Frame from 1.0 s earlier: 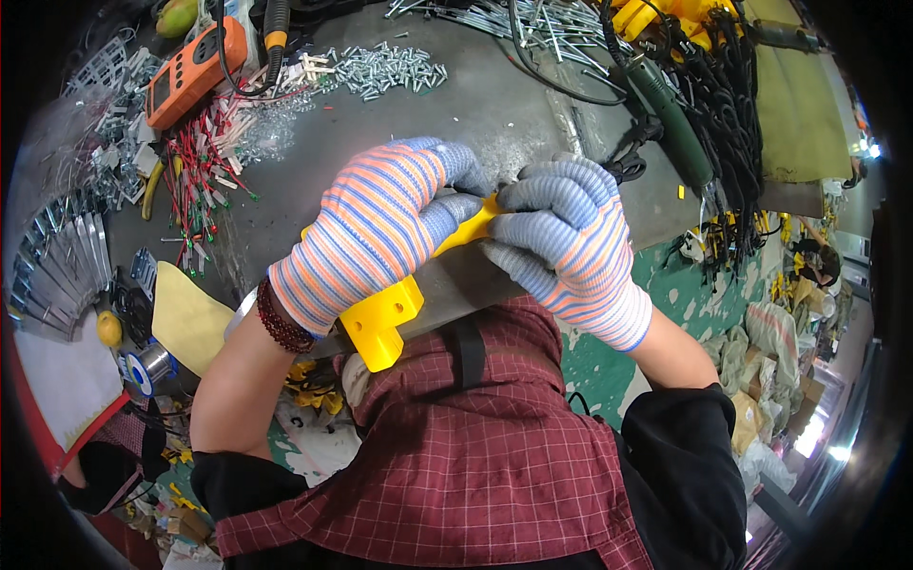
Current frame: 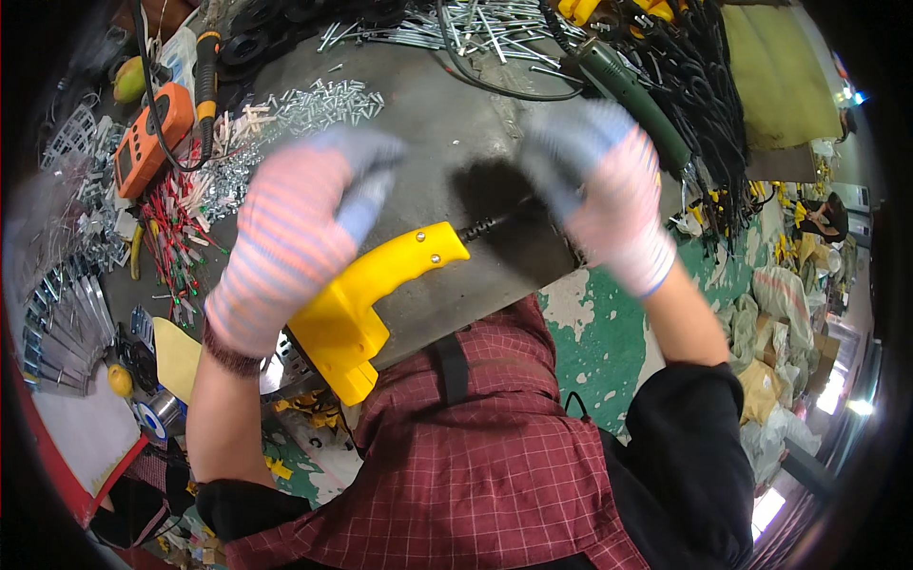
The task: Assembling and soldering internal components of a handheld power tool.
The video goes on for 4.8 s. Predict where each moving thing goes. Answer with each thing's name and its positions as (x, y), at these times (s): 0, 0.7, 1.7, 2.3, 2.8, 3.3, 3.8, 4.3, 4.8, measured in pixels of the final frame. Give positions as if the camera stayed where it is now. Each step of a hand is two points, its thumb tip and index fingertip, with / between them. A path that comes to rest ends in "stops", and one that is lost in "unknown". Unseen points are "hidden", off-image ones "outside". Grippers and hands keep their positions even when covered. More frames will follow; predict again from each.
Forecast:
yellow corded power tool with metal blade: (347, 304) (347, 304) (349, 318) (350, 325) (353, 309) (317, 309) (317, 311) (332, 306) (328, 308)
dark green electric screwdriver: (636, 103) (636, 103) (636, 103) (636, 103) (636, 103) (674, 63) (604, 234) (551, 216) (644, 278)
long silver screw: hidden (576, 209) (397, 312) (390, 316) hidden hidden hidden hidden hidden
left hand: (378, 182)/(390, 155) (499, 44)/(504, 39) (379, 247)/(400, 210) (371, 254)/(363, 239) (373, 273)/(354, 234) (433, 276)/(415, 209) (444, 276)/(419, 213) (435, 291)/(417, 239) (440, 268)/(419, 207)
right hand: (533, 163)/(525, 134) (569, 225)/(584, 202) (433, 316)/(430, 283) (417, 312)/(417, 284) (503, 281)/(495, 249) (666, 109)/(686, 57) (634, 281)/(522, 69) (519, 306)/(453, 191) (606, 301)/(554, 169)

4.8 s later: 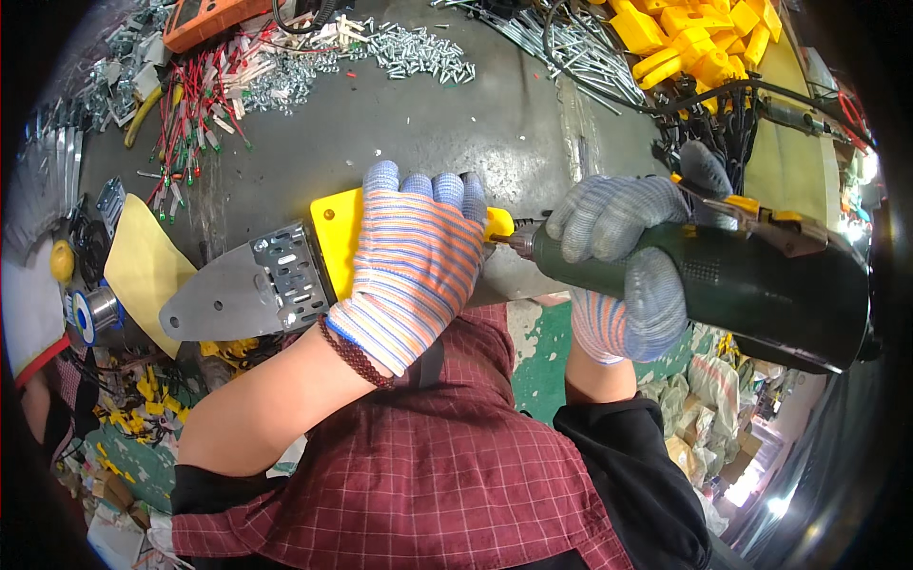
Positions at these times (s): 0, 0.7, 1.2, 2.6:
yellow corded power tool with metal blade: (342, 247) (347, 243) (345, 242) (350, 219)
dark green electric screwdriver: (699, 278) (678, 292) (670, 270) (682, 306)
left hand: (458, 245)/(464, 180) (465, 233)/(469, 175) (469, 240)/(473, 174) (460, 225)/(466, 170)
right hand: (691, 279)/(664, 180) (640, 279)/(618, 218) (679, 290)/(638, 244) (574, 282)/(607, 215)

